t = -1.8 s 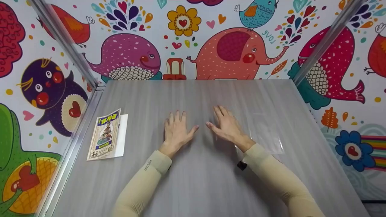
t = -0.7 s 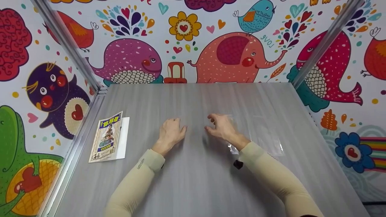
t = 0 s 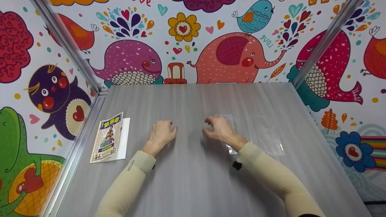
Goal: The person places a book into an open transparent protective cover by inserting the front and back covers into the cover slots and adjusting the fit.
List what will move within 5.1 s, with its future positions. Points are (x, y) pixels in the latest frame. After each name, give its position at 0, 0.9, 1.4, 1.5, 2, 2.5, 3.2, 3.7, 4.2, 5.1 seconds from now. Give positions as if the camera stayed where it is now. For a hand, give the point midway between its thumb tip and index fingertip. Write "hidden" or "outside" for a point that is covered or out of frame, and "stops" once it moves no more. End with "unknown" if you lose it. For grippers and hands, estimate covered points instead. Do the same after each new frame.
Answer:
left hand: (174, 129) (151, 121) (135, 120) (133, 120) (118, 120) (111, 127) (108, 137) (108, 138) (108, 140) (106, 136)
right hand: (204, 129) (201, 132) (199, 133) (199, 133) (198, 132) (198, 132) (194, 130) (187, 131) (183, 131) (176, 134)

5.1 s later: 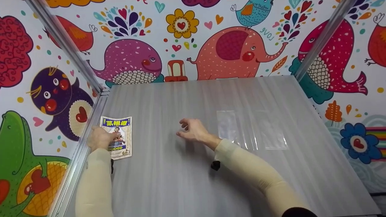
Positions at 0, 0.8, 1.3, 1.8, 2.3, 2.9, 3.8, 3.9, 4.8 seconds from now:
illustrated paperback book: (117, 138) (117, 133) (124, 129) (128, 125) (138, 124) (151, 123) (166, 123) (168, 122) (185, 118)
left hand: (109, 136) (103, 125) (113, 121) (120, 116) (129, 114) (141, 114) (154, 115) (157, 116) (176, 115)
right hand: (178, 131) (171, 130) (166, 131) (161, 132) (158, 128) (163, 123) (179, 122) (181, 121) (199, 118)

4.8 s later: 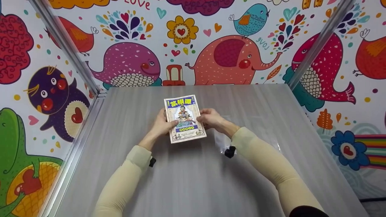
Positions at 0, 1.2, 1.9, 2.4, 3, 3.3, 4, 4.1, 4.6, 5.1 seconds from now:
illustrated paperback book: (185, 119) (204, 116) (217, 119) (225, 120) (238, 122) (243, 124) (252, 130) (253, 130) (256, 131) (255, 134)
left hand: (173, 118) (190, 116) (205, 121) (212, 124) (224, 128) (229, 132) (238, 139) (239, 140) (245, 146) (250, 150)
right hand: (196, 121) (215, 120) (228, 122) (236, 124) (248, 124) (253, 125) (262, 130) (263, 130) (266, 130) (266, 137)

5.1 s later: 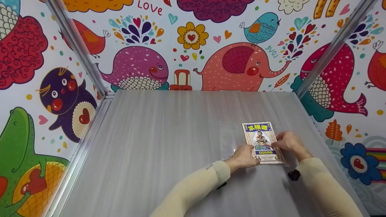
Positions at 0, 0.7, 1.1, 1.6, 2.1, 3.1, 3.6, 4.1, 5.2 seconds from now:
left hand: (256, 159) (257, 159) (258, 157) (262, 147) (254, 138) (238, 142) (239, 145) stops
right hand: (273, 146) (272, 135) (269, 126) (259, 126) (250, 126) (241, 131) (245, 135) (243, 134) (241, 133)

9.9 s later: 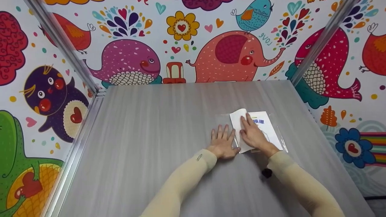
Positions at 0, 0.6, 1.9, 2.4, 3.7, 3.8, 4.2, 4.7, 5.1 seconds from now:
illustrated paperback book: (256, 131) (256, 130) (248, 132) stops
transparent plastic book cover: (224, 121) (223, 120) (223, 122) (225, 123) (225, 127) stops
left hand: (237, 141) (235, 139) (231, 139) (231, 142) (244, 140) (249, 143) (252, 148) (252, 149) (252, 151)

